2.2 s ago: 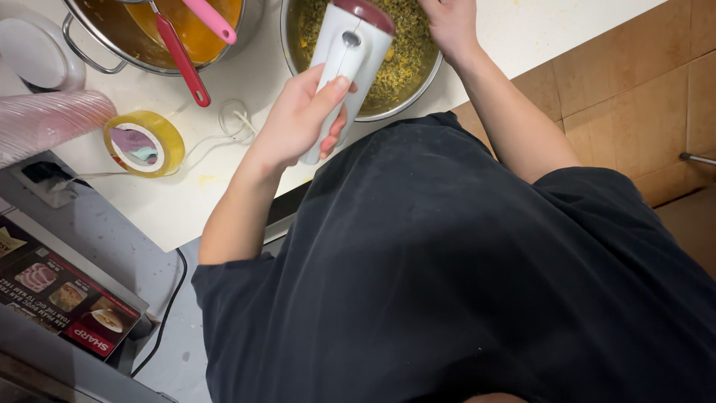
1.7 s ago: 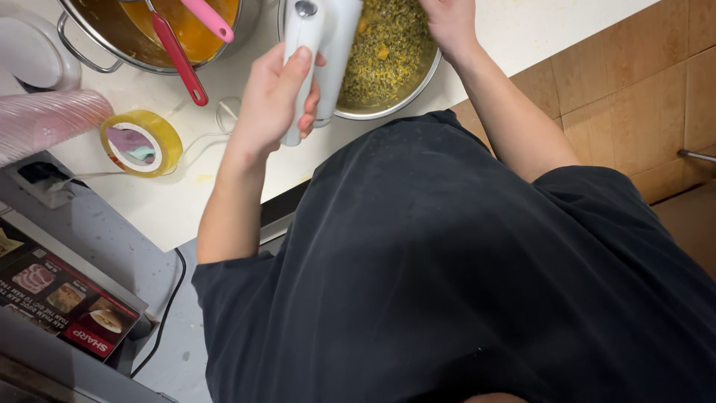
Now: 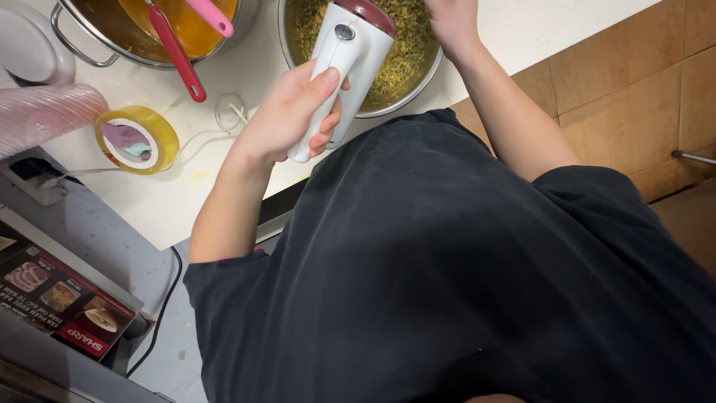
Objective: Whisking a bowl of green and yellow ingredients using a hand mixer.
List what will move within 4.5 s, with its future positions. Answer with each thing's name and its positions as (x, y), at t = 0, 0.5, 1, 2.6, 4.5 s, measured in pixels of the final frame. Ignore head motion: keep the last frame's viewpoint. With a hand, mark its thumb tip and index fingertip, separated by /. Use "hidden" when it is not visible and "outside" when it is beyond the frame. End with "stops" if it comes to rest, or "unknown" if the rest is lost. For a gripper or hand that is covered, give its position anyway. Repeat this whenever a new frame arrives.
white and maroon hand mixer: (346, 65) (352, 73) (338, 92) (361, 58) (358, 65)
left hand: (335, 71)/(348, 91) (343, 80)/(355, 100) (318, 96)/(332, 113) (347, 66)/(362, 84) (353, 81)/(362, 98)

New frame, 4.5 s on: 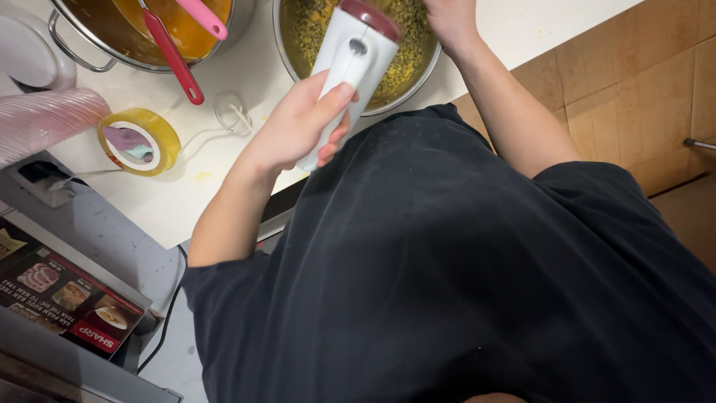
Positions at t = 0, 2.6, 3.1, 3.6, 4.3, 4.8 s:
white and maroon hand mixer: (350, 69) (350, 86) (310, 70) (327, 30) (332, 75) (358, 41)
left hand: (345, 85)/(355, 102) (333, 87)/(351, 109) (297, 75)/(313, 96) outside/(329, 28) (321, 80)/(333, 102) (350, 42)/(359, 67)

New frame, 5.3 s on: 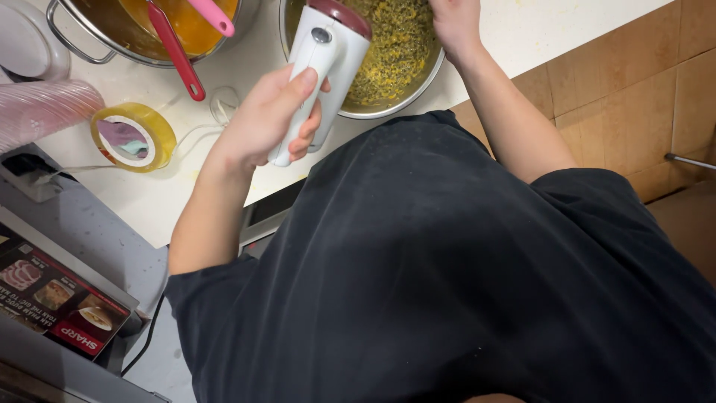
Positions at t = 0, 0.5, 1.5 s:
white and maroon hand mixer: (323, 67) (356, 44) (365, 53)
left hand: (310, 73)/(327, 92) (347, 45)/(359, 69) (356, 53)/(369, 77)

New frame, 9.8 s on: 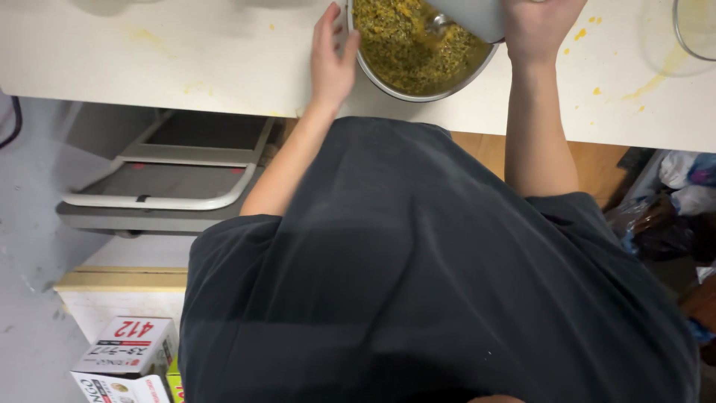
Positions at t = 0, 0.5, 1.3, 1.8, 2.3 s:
white and maroon hand mixer: hidden (483, 5) (491, 18) (490, 31) hidden
left hand: (352, 30)/(337, 9) (401, 51)/(395, 14) (381, 41)/(391, 3) (399, 29)/outside (388, 38)/outside

